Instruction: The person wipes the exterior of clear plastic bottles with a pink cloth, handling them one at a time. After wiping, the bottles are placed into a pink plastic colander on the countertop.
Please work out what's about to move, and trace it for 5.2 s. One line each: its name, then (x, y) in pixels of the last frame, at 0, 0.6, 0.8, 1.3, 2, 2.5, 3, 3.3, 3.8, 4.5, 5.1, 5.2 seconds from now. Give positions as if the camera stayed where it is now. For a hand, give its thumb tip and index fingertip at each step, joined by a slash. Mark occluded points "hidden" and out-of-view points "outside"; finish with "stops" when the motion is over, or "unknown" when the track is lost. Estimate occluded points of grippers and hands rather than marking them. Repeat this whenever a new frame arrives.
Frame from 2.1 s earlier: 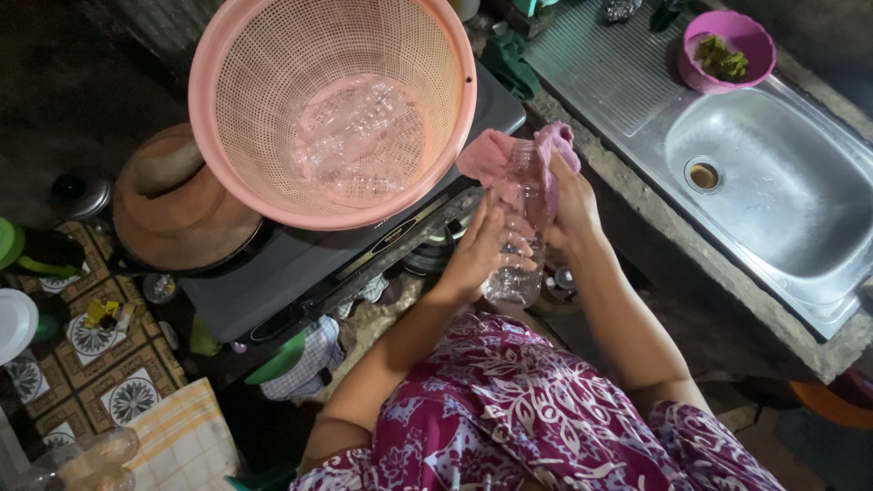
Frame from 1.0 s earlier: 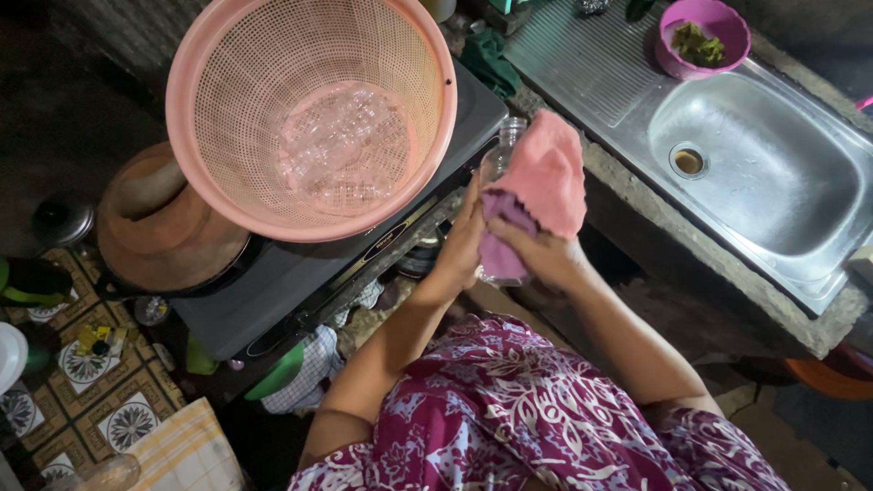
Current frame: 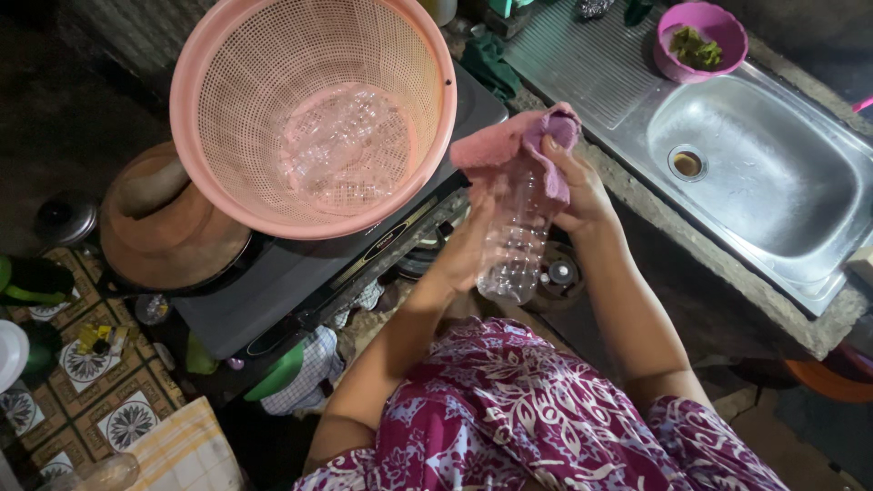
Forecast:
pink and purple cloth: (525, 147) (523, 145) (518, 162) (520, 230) (532, 230) (514, 209) (503, 179) (511, 172) (533, 150) (516, 169) (527, 170) (526, 166)
clear plastic bottle: (516, 229) (500, 220) (487, 209) (464, 183) (466, 184) (468, 194) (512, 236) (508, 236) (502, 219) (509, 244) (503, 244) (501, 242)
left hand: (487, 200)/(512, 183) (515, 225)/(484, 174) (476, 201)/(460, 170) (436, 159)/(465, 165) (447, 165)/(473, 163) (459, 184)/(464, 176) (492, 219)/(487, 186) (486, 214)/(500, 206) (531, 243)/(479, 181) (522, 248)/(520, 209) (513, 238)/(509, 213) (514, 243)/(504, 209)
right hand: (552, 142)/(531, 133) (540, 139)/(519, 135) (518, 167)/(499, 166) (454, 303)/(447, 272) (493, 240)/(491, 228) (482, 244)/(483, 214) (511, 181)/(492, 165) (523, 143)/(506, 150) (558, 123)/(540, 119) (524, 154)/(521, 143) (537, 144)/(531, 143) (542, 137)/(532, 138)

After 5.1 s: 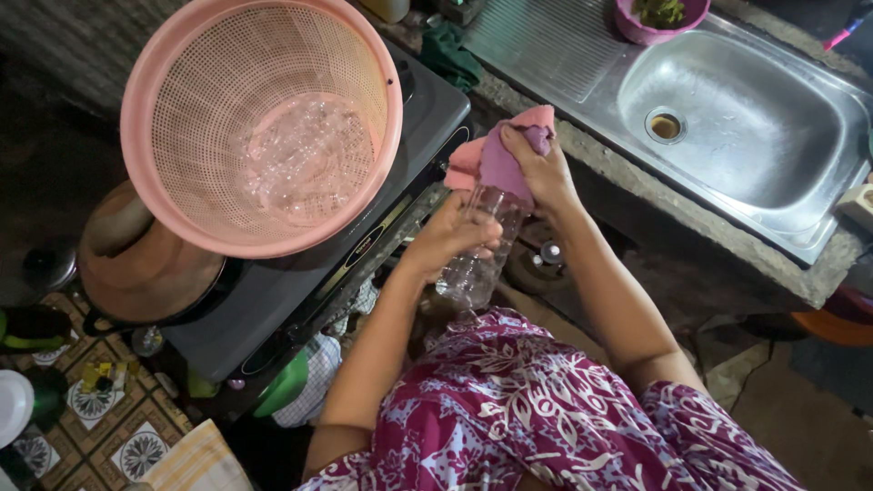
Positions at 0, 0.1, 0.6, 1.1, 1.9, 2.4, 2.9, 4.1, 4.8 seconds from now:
pink and purple cloth: (502, 157) (501, 153) (447, 194) (437, 233) (478, 208) (473, 178) (462, 186) (431, 166) (470, 174)
clear plastic bottle: (484, 235) (483, 233) (410, 204) (379, 203) (354, 177) (317, 148) (326, 136) (291, 152) (291, 152)
left hand: (493, 228)/(489, 202) (495, 232)/(483, 199) (399, 212)/(378, 166) (340, 174)/(387, 154) (318, 169)/(355, 159) (307, 128)/(313, 126) (364, 147)/(324, 119) (417, 194)/(412, 157) (443, 204)/(425, 154)
right hand: (509, 129)/(504, 128) (514, 122)/(504, 124) (442, 186)/(434, 164) (402, 258)/(397, 235) (438, 216)/(435, 206) (468, 166)/(471, 157) (449, 179)/(450, 174) (488, 172)/(405, 140) (430, 173)/(446, 120)

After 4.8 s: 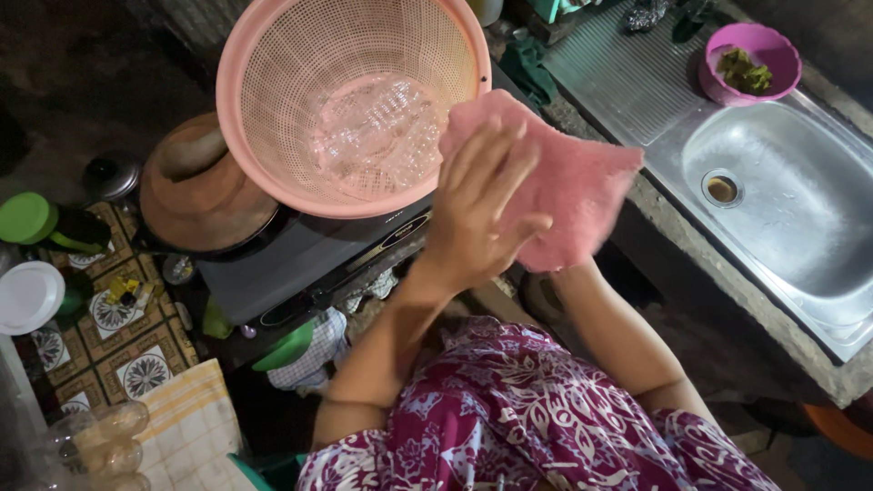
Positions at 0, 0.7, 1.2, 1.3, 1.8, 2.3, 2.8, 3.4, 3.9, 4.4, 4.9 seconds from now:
pink and purple cloth: (552, 184) (520, 238) (518, 181) (506, 166) (367, 203) (267, 282) (214, 351) (232, 339) (309, 263) (483, 207) (567, 218)
clear plastic bottle: hidden hidden outside outside outside outside outside outside (243, 314) (425, 196) (527, 178)
left hand: (533, 203)/(523, 154) (464, 142)/(529, 96) (455, 183)/(495, 162) (429, 191)/(448, 171) (323, 235)/(304, 221) (203, 329)/(186, 327) outside outside (135, 345)/(130, 351) (346, 186)/(357, 171) (474, 183)/(505, 185)
right hand: (508, 175)/(532, 130) (477, 186)/(500, 128) (518, 180)/(508, 156) (512, 147)/(469, 133) (365, 141)/(312, 157) (222, 242)/(208, 266) (146, 339)/(169, 354) (163, 336)/(202, 339) (272, 235)/(292, 250) (516, 174)/(453, 195) (603, 179)/(524, 159)

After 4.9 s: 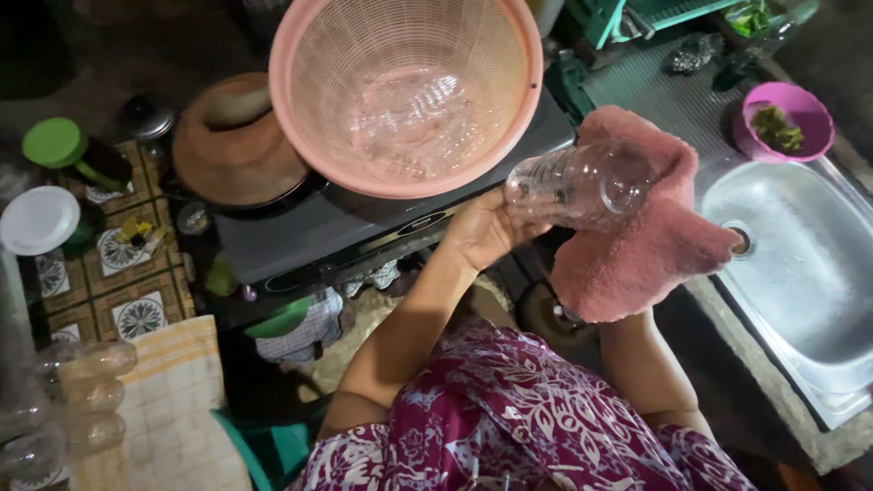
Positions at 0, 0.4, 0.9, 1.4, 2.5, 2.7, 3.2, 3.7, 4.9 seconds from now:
pink and purple cloth: (644, 229) (638, 220) (623, 225) (561, 247) (560, 176) (548, 174) (544, 170) (485, 198) (451, 242)
clear plastic bottle: (580, 187) (572, 184) (557, 207) (517, 219) (542, 223) (542, 227) (529, 220) (460, 178) (407, 215)
left hand: (513, 185)/(544, 191) (514, 192)/(537, 194) (483, 161)/(538, 179) (511, 177)/(514, 158) (569, 243)/(529, 160) (566, 241)/(519, 163) (510, 218)/(516, 175) (447, 171)/(445, 139) (358, 182)/(386, 162)
right hand: (701, 195)/(601, 165) (663, 202)/(597, 156) (612, 218)/(592, 154) (528, 232)/(533, 191) (563, 142)/(554, 125) (557, 145)/(543, 126) (550, 136)/(534, 126) (496, 181)/(485, 157) (433, 279)/(415, 237)

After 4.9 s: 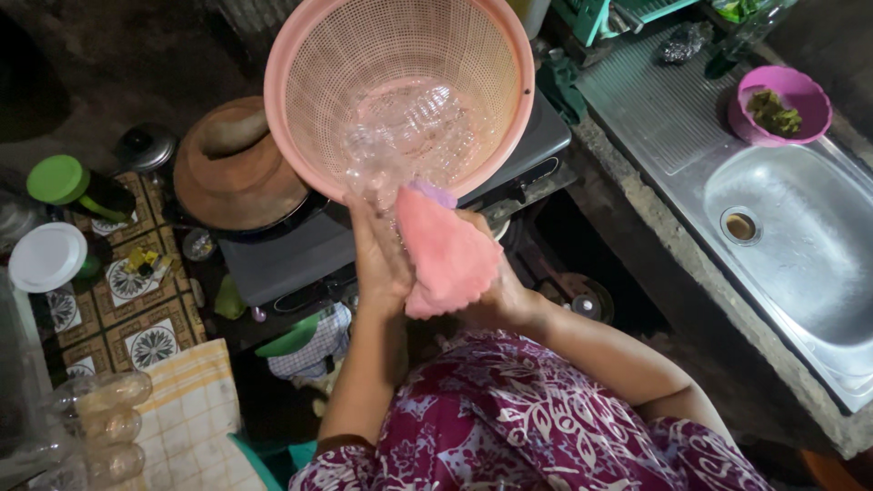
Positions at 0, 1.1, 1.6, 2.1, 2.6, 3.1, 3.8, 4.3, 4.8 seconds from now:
pink and purple cloth: (445, 248) (396, 224) (392, 215) (391, 267) (385, 273) (403, 280) (499, 230) (610, 235) (710, 247)
clear plastic bottle: (402, 225) (423, 262) (416, 256) (367, 245) (356, 255) (362, 261) (484, 187) (602, 193) (699, 205)
left hand: (350, 197)/(379, 175) (424, 267)/(416, 236) (397, 277)/(364, 235) (335, 239)/(373, 212) (308, 232)/(364, 211) (333, 233)/(365, 218) (466, 188)/(477, 164) (573, 190)/(609, 182) (706, 220)/(695, 184)
right hand: (430, 286)/(409, 246) (384, 193)/(369, 190) (396, 189)/(383, 186) (392, 285)/(376, 255) (415, 310)/(383, 287) (410, 318)/(396, 275) (483, 268)/(510, 183) (591, 241)/(636, 194) (707, 243)/(713, 220)

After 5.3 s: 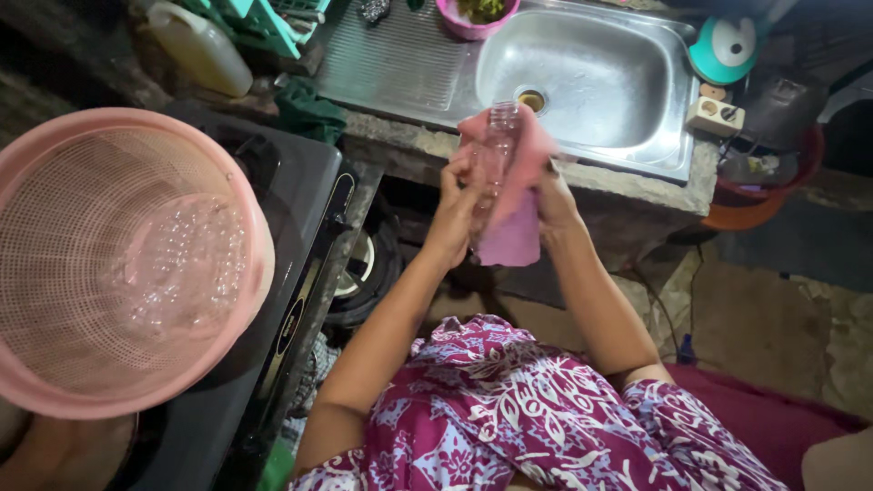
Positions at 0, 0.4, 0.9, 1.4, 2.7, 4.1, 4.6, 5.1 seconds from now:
pink and purple cloth: (516, 184) (513, 173) (497, 200) (497, 159) (487, 201) (485, 153) (493, 138) (487, 134)
clear plastic bottle: (494, 170) (483, 176) (483, 168) (494, 204) (466, 165) (493, 193) stops
left hand: (477, 175)/(475, 163) (485, 178)/(476, 159) (472, 178)/(463, 150) (466, 176)/(475, 152) (450, 129)/(460, 135) (462, 169)/(479, 160) (496, 185)/(468, 152) (493, 197)/(472, 146)
right hand: (506, 162)/(494, 128) (516, 148)/(499, 131) (480, 197)/(495, 160) (497, 133)/(475, 125) (477, 219)/(480, 196) (478, 131)/(477, 118) (501, 117)/(497, 94) (499, 108)/(487, 97)

